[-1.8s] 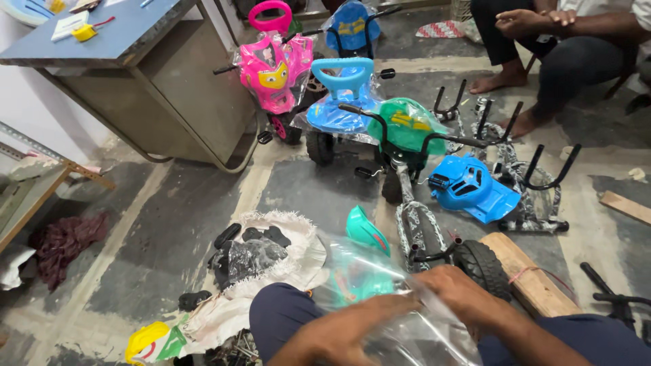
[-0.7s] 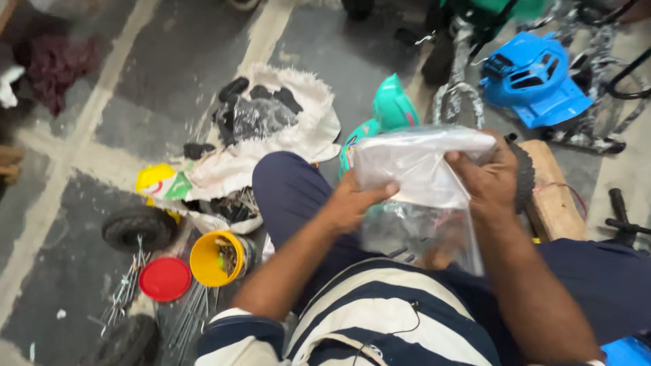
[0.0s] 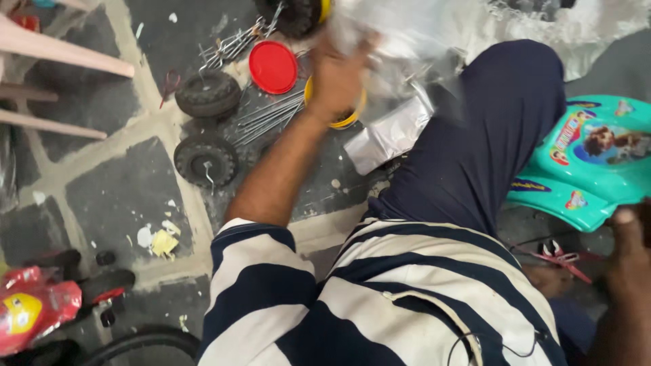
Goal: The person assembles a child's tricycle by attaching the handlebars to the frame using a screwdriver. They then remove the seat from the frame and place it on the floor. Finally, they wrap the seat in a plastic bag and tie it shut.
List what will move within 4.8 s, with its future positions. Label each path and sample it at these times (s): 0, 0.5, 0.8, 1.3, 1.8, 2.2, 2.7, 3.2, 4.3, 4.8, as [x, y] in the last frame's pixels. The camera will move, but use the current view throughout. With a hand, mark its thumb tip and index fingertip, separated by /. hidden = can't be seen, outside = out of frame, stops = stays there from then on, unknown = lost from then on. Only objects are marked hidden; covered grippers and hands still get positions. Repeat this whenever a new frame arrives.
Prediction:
small clear plastic bag: [392, 51] [301, 47] [322, 51] stops
folded stack of plastic bags: [390, 134] [390, 134] [406, 126] [411, 107] outside outside [649, 269] outside [537, 131] [589, 37]
left hand: [373, 50]/[370, 35] [300, 77]/[289, 40] [403, 114]/[403, 94] [405, 112]/[396, 96] [564, 91]/[579, 63] [501, 86]/[644, 96] [485, 291]/[634, 246] [576, 145]/[566, 128] [485, 107]/[515, 44] [486, 68]/[509, 44]
right hand: [616, 216]/[619, 206] [575, 224]/[588, 219] [578, 230]/[589, 226] [571, 222]/[588, 211] [626, 229]/outside [609, 219]/[618, 194] [602, 172]/[618, 160] outside [565, 203]/[577, 188] [586, 223]/[612, 205]

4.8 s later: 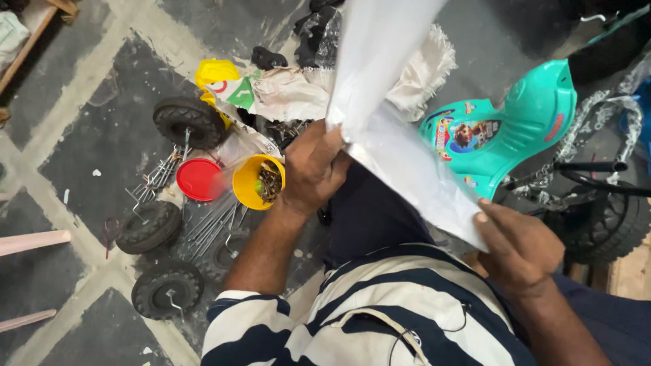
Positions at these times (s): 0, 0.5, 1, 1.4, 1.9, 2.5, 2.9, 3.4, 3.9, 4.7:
folded stack of plastic bags: [371, 127] [380, 134] [374, 135] [369, 143] [327, 156] [301, 139] [331, 133] stops
large clear plastic bag: hidden hidden hidden [399, 146] [502, 138] [625, 149] [528, 239] outside [642, 139] [548, 205]
left hand: [343, 148]/[344, 131] [359, 152]/[355, 140] [372, 157]/[355, 132] [360, 138]/[348, 125] [252, 114]/[248, 98] [276, 126]/[254, 117] [631, 281]/outside outside outside outside/[618, 140]
right hand: [475, 231]/[479, 213] [398, 189]/[411, 156] [392, 162]/[406, 163] [402, 156]/[403, 143] outside outside outside/[603, 172] outside outside [578, 178]/outside

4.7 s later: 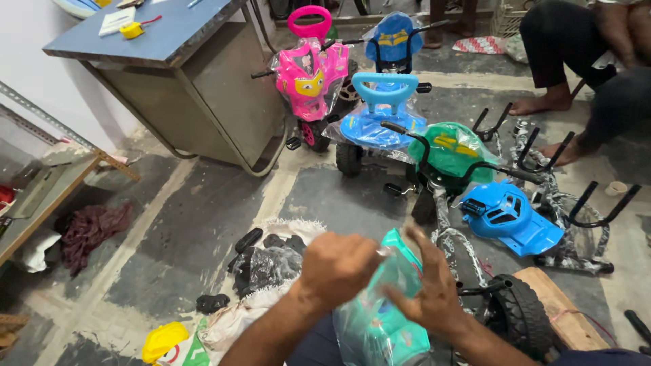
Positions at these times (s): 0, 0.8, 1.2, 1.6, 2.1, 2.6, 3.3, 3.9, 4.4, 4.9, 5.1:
teal plastic tricycle shell with stickers: [389, 300] [389, 300] [389, 300] [389, 300] [389, 300] [389, 300] [389, 300] [389, 300] [389, 300] [375, 294] [426, 281]
large clear plastic bag: [376, 305] [388, 302] [368, 287] [353, 299] [351, 309] [367, 288] [380, 299] [305, 235] [331, 257] [315, 252] [312, 258]
left hand: [385, 254]/[367, 259] [377, 258]/[389, 245] [284, 216]/[291, 208] [267, 199]/[261, 196] [384, 284]/[381, 269] [334, 263]/[344, 250] [326, 263]/[334, 248] [227, 237]/[224, 207] [294, 265]/[284, 231] [257, 258]/[238, 231] [260, 260]/[250, 229]
right hand: [392, 282]/[418, 236] [421, 289]/[418, 251] [477, 298]/[467, 290] [457, 291]/[460, 293] [386, 278]/[408, 283] [418, 246]/[428, 232] [410, 245]/[420, 238] [388, 255]/[373, 241] [423, 317]/[439, 300] [396, 302]/[395, 293] [457, 315]/[457, 299]

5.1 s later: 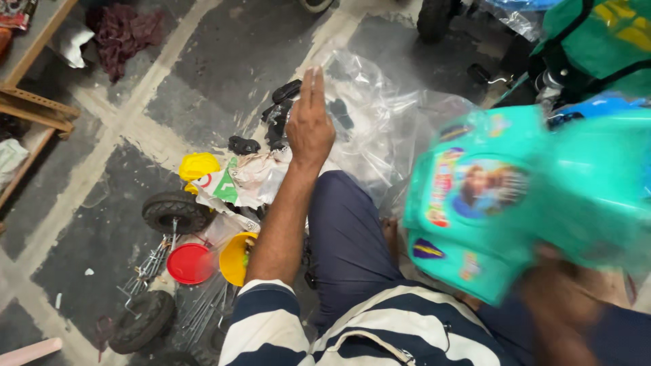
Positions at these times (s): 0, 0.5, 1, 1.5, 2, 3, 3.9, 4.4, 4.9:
teal plastic tricycle shell with stickers: [524, 193] [565, 132] [524, 201] [565, 146] [595, 122] [438, 225] [464, 244] [458, 252] [429, 176]
large clear plastic bag: [376, 127] [380, 149] [371, 173] [381, 110] [402, 171] [384, 188] [432, 201] [421, 181] [387, 142]
left hand: [318, 112]/[316, 69] [386, 137]/[383, 80] [387, 139]/[396, 79] [397, 163]/[377, 112] [397, 178]/[389, 169] [354, 132]/[341, 117] [389, 131]/[390, 122] [386, 118]/[393, 106] [325, 165]/[328, 153]
right hand: [521, 236]/[529, 221] [617, 234]/[620, 225] [619, 233]/[609, 231] [647, 237]/[616, 215] [593, 221]/[599, 218] [466, 277]/[459, 253] [462, 277]/[461, 249] [476, 273]/[469, 252] [439, 255]/[430, 237]

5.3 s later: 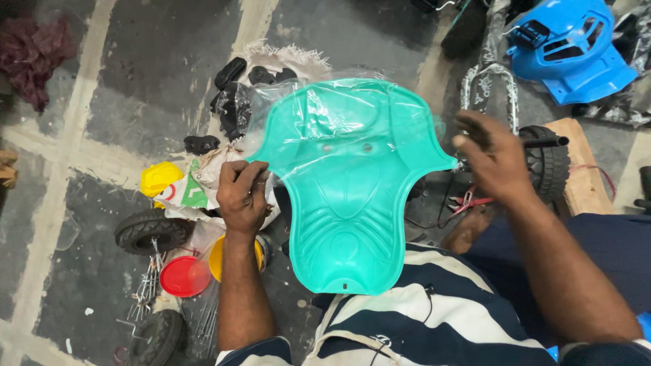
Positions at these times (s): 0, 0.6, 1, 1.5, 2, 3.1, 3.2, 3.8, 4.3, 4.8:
teal plastic tricycle shell with stickers: [348, 178] [343, 160] [337, 168] [360, 155] [405, 177] [469, 182] [474, 168] [481, 170] [351, 114] [343, 146]
large clear plastic bag: [336, 120] [320, 100] [338, 142] [380, 140] [427, 157] [459, 148] [466, 144] [473, 149] [332, 112] [346, 175]
left hand: [263, 174]/[262, 163] [261, 182]/[257, 173] [244, 185]/[236, 173] [194, 119]/[182, 102] [195, 121]/[192, 107] [374, 130]/[376, 132] [367, 128]/[369, 131] [324, 155]/[319, 156] [271, 164]/[263, 149] [336, 165]/[328, 177]
right hand: [457, 140]/[460, 116] [440, 124]/[448, 125] [469, 186]/[474, 187] [627, 85]/[616, 96] outside [615, 161]/outside [628, 147]/outside [628, 172]/[622, 148] [431, 83]/[462, 47] [341, 195]/[339, 158]

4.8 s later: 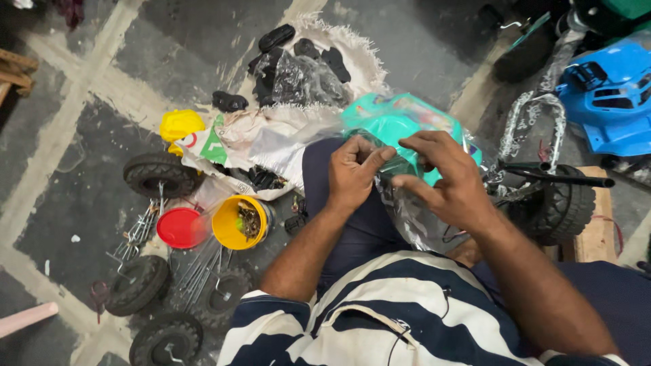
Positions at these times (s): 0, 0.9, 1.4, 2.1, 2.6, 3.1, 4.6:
teal plastic tricycle shell with stickers: [407, 132] [395, 119] [408, 122] [411, 127] [416, 126] [411, 133] [412, 135]
large clear plastic bag: [402, 163] [383, 149] [379, 137] [388, 138] [396, 141] [393, 147] [397, 153]
left hand: [389, 150]/[376, 160] [336, 171]/[334, 179] [310, 168]/[308, 171] [339, 169]/[338, 175] [329, 170]/[326, 176] [334, 170]/[334, 165] [336, 154]/[336, 154]
right hand: [397, 182]/[406, 144] [374, 170]/[373, 161] [350, 165]/[345, 128] [342, 198]/[332, 139] [350, 194]/[336, 145] [350, 196]/[340, 135] [346, 144]/[346, 132]

